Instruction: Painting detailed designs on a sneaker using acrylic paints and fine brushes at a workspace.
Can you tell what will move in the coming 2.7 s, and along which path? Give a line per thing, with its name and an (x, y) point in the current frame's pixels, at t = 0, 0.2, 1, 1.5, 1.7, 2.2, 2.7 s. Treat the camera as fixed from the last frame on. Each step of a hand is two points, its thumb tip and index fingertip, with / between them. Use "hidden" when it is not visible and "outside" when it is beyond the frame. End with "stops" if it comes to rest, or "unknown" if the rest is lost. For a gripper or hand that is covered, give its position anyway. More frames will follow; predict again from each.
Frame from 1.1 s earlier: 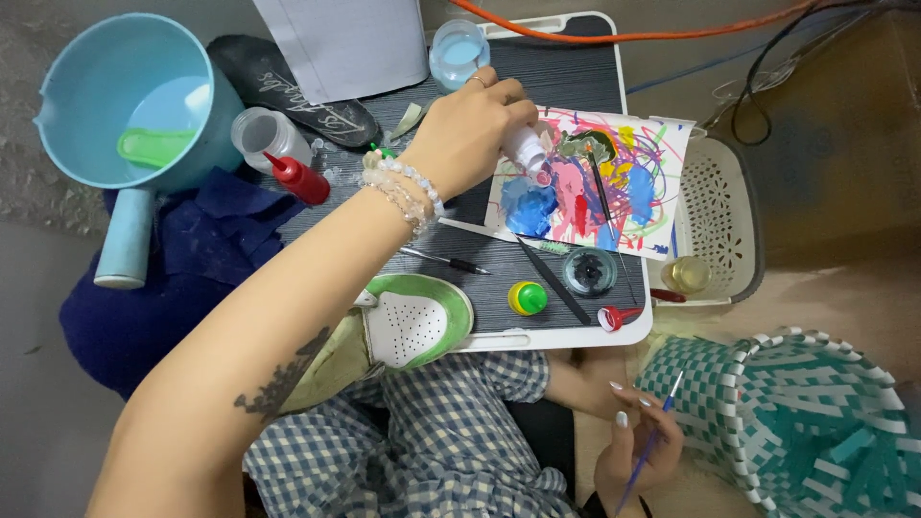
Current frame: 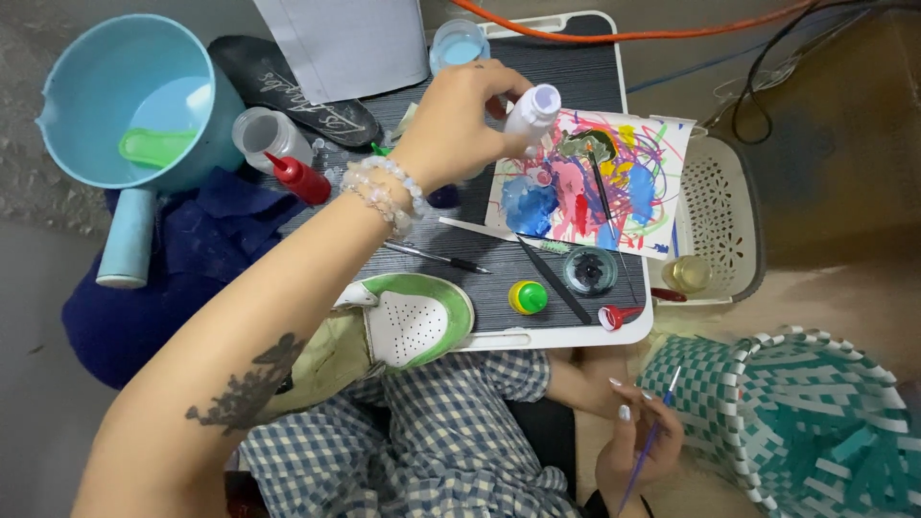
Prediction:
small white paint bottle: (531, 117) (536, 120) (519, 146) (520, 140) (519, 136) (523, 125) (521, 109)
left hand: (530, 148)/(533, 107) (538, 154)/(532, 118) (490, 129)/(505, 126) (481, 126)/(506, 116) (484, 133)/(508, 120) (531, 152)/(523, 122) (531, 134)/(515, 114)

